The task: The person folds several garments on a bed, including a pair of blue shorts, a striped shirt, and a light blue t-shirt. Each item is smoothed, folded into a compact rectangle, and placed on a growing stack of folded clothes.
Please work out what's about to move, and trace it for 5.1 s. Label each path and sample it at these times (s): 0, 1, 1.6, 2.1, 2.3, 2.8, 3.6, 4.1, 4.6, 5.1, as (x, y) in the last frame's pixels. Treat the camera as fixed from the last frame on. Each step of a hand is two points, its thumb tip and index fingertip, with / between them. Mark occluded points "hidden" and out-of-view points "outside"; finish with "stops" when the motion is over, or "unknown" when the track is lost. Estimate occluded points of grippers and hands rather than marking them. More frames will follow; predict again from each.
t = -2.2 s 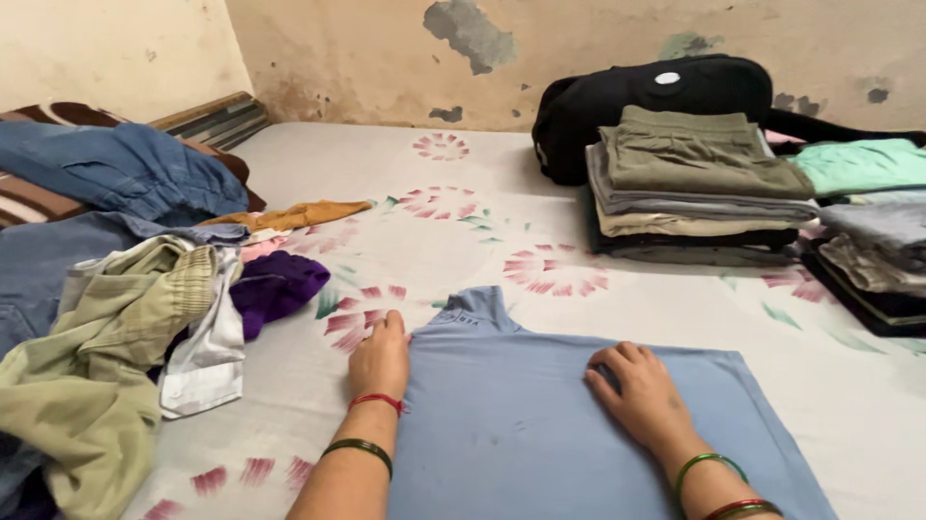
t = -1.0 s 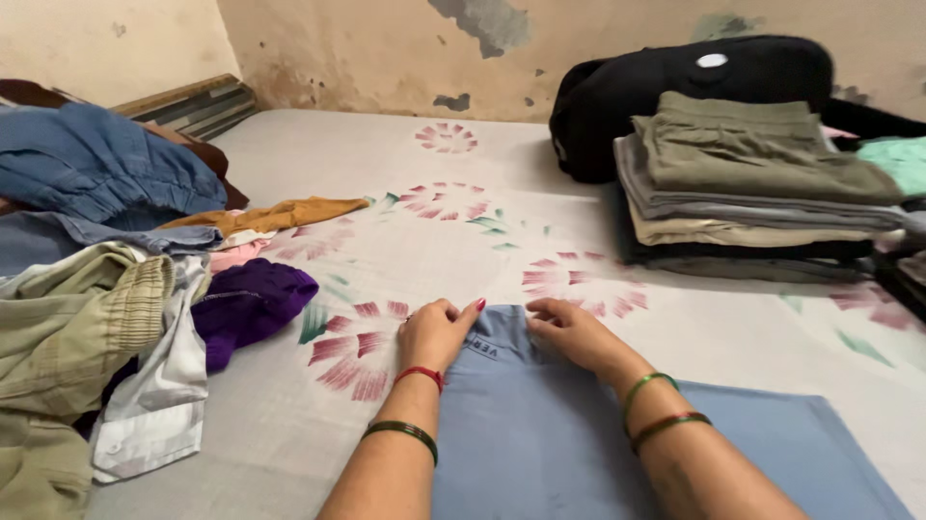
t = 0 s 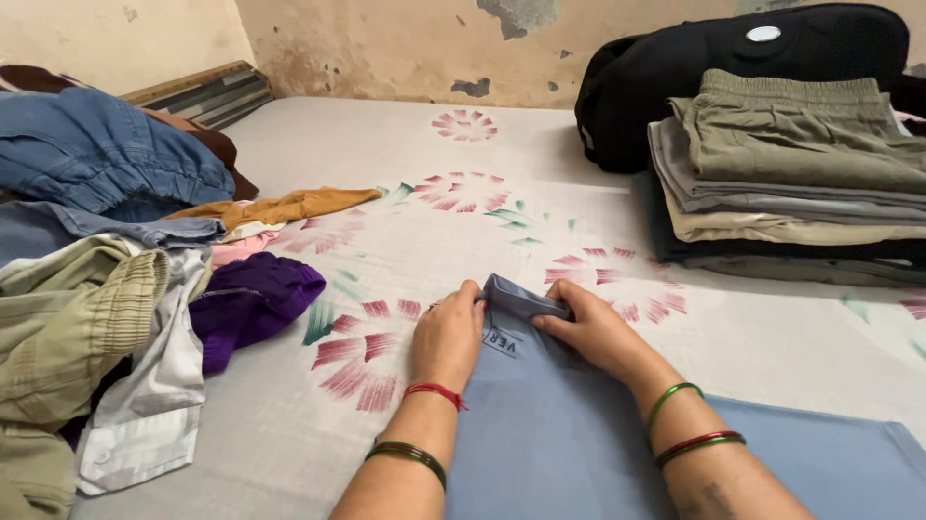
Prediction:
light blue t-shirt: (608, 484) outside outside outside outside outside outside outside outside outside
left hand: (483, 301)/(474, 300) (610, 446)/(601, 385) outside outside outside outside outside outside outside outside
right hand: (538, 327)/(549, 319) (786, 497)/(821, 431) outside outside outside outside outside outside outside outside

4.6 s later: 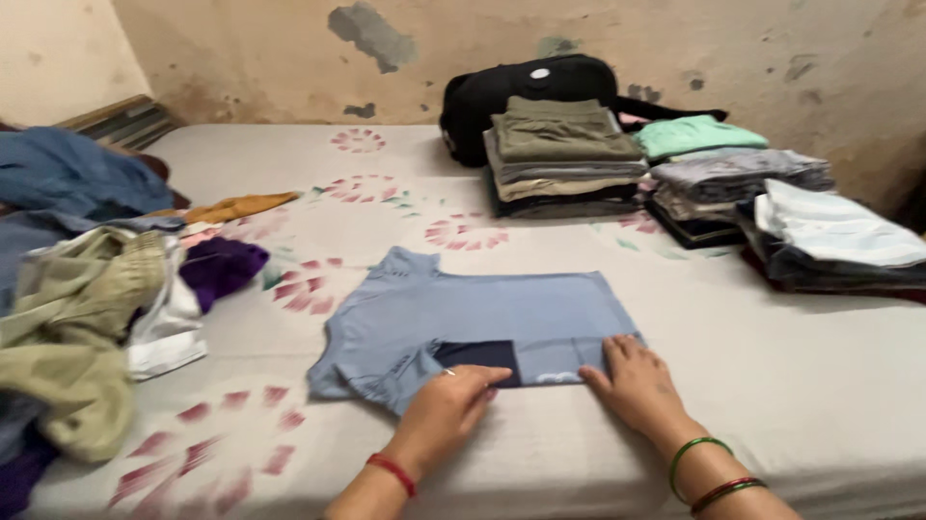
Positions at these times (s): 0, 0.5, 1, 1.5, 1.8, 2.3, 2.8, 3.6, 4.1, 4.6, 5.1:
left hand: (488, 397)/(499, 379) (326, 379)/(320, 359) (339, 356)/(331, 352) (334, 354)/(320, 333) (398, 346)/(396, 325) (411, 353)/(388, 321) (347, 324)/(340, 307) (321, 348)/(323, 337) (361, 346)/(365, 330) (359, 341)/(357, 331) (347, 353)/(355, 345)
right hand: (585, 369)/(607, 337) (416, 412)/(405, 396) (393, 294)/(392, 293) (451, 302)/(447, 285) (447, 344)/(454, 335) (438, 315)/(445, 310) (416, 319)/(424, 305) (435, 351)/(429, 339) (447, 350)/(437, 338) (450, 343)/(436, 332) (398, 361)/(387, 352)

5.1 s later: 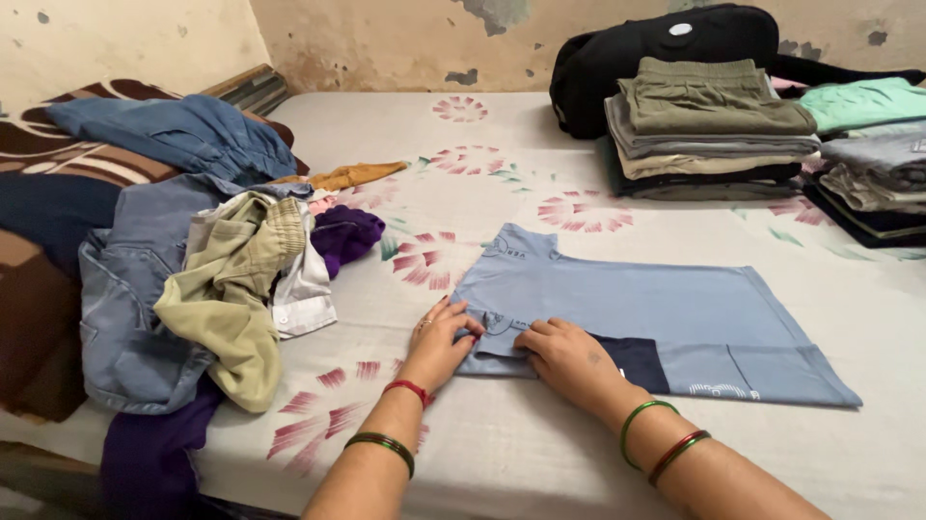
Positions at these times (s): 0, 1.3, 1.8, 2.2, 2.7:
light blue t-shirt: (631, 321) (604, 325) (605, 320) (591, 333) (605, 326)
left hand: (471, 341)/(479, 333) (587, 368)/(598, 340) (605, 364)/(586, 324) (577, 279)/(587, 274) (554, 253)/(554, 247)
right hand: (532, 358)/(520, 347) (706, 386)/(714, 339) (755, 357)/(762, 335) (727, 288)/(718, 276) (745, 270)/(742, 263)

